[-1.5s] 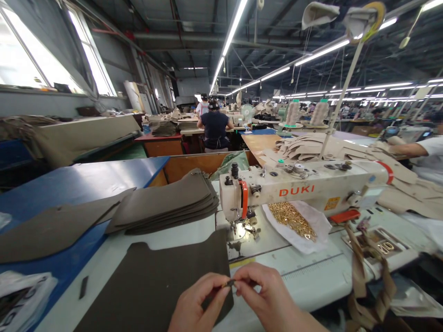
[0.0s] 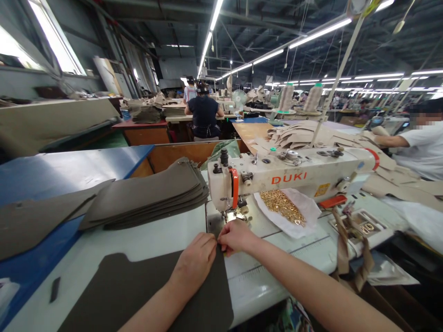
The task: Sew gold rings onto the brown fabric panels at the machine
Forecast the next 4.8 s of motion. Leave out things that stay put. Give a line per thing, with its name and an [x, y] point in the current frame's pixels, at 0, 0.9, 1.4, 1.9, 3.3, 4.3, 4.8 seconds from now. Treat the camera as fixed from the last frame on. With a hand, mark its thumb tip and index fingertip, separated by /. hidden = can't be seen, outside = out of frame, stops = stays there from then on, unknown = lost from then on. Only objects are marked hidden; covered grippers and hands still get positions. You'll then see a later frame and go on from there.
dark brown fabric panel: [152, 290] [156, 281] [157, 279] [156, 280] [178, 238] [174, 249] [175, 244]
left hand: [214, 243]/[220, 249] [214, 243]/[219, 249] [215, 245]/[220, 250] [215, 245]/[221, 251] [223, 220]/[227, 224] [215, 230]/[225, 225] [216, 228]/[224, 223]
right hand: [222, 243]/[217, 250] [222, 279]/[221, 273] [221, 274]/[217, 273] [221, 271]/[217, 263] [228, 235]/[228, 234] [227, 241]/[225, 238] [226, 239]/[228, 239]

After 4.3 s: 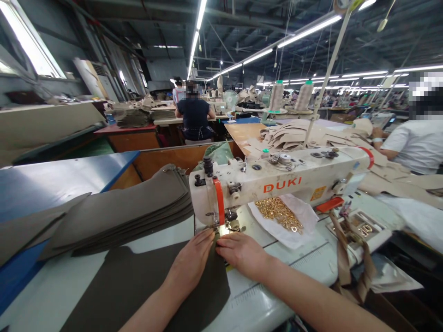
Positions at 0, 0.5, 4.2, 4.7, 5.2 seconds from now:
dark brown fabric panel: [149, 284] [149, 278] [127, 207] stops
dark brown fabric panel: hidden hidden hidden outside [128, 320]

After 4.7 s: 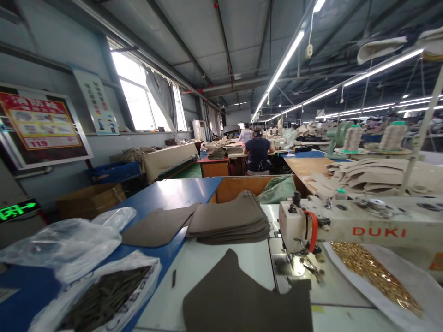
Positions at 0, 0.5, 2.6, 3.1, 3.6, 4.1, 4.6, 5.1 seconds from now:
dark brown fabric panel: [186, 220] [233, 297] [248, 277] stops
small gold ring: hidden hidden hidden [354, 245] [332, 290] [319, 298] [315, 308] [303, 313]
short dark fabric strip: hidden hidden hidden hidden [304, 292] [310, 297] [310, 306] [301, 308]

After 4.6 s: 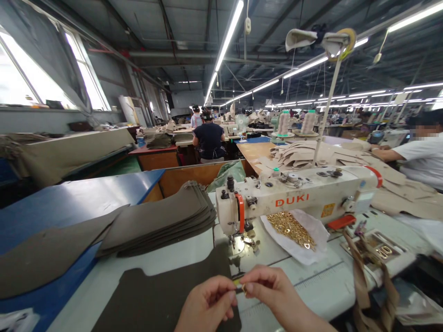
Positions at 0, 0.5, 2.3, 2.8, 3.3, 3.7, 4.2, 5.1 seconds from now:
dark brown fabric panel: [165, 297] [165, 297] [165, 297] [165, 297] [165, 297] [168, 304] [164, 317] [166, 315]
small gold ring: [244, 289] [232, 299] [230, 310] [231, 297] [231, 287] [232, 280] hidden hidden
short dark fabric strip: [239, 290] [231, 295] [232, 303] [233, 298] [235, 300] [237, 278] [228, 267] [229, 267]
left hand: [237, 295]/[236, 298] [234, 302]/[227, 300] [229, 312]/[224, 302] unknown
right hand: [245, 291]/[241, 287] [238, 298]/[233, 295] [239, 309]/[238, 312] [236, 304]/[237, 303] [241, 307]/[239, 309] [240, 280]/[239, 281] [230, 268]/[228, 274] [235, 271]/[233, 273]

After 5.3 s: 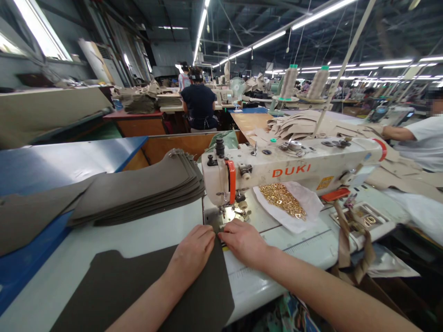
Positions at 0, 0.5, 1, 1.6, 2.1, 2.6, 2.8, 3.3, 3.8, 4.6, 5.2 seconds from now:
dark brown fabric panel: [144, 286] [147, 281] [147, 283] [147, 281] [147, 281] [146, 284] [147, 283] [156, 269] [168, 242] [169, 239] [165, 251]
left hand: [212, 235]/[217, 241] [212, 235]/[217, 239] [212, 236]/[216, 241] [214, 235]/[218, 242] [213, 235]/[217, 242] [214, 239]/[215, 248] [212, 239]/[217, 246] [217, 232]/[222, 235] [219, 217]/[225, 222] [219, 214]/[223, 217] [214, 225]/[222, 218]
right hand: [222, 240]/[221, 241] [233, 267]/[229, 262] [218, 260]/[217, 258] [218, 260]/[217, 258] [220, 256]/[215, 247] [221, 255]/[218, 250] [221, 255]/[218, 250] [224, 245]/[223, 243] [226, 229]/[226, 230] [225, 226]/[226, 228] [224, 236]/[222, 233]

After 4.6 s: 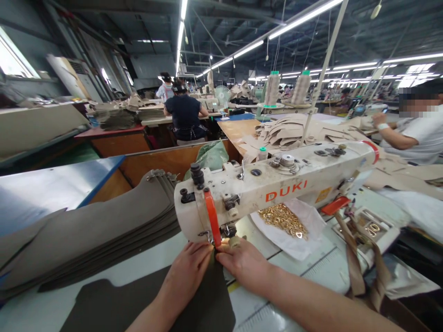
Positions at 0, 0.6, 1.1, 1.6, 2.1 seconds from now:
dark brown fabric panel: [142, 304] [137, 319] [138, 303] [140, 293] [139, 298]
left hand: [209, 250]/[215, 251] [205, 262]/[215, 250] [199, 270]/[215, 255] [198, 267]/[213, 253] [201, 264]/[215, 252]
right hand: [218, 262]/[220, 264] [218, 276]/[215, 272] [217, 277]/[216, 273] [216, 273]/[217, 271] [216, 273]/[216, 271]

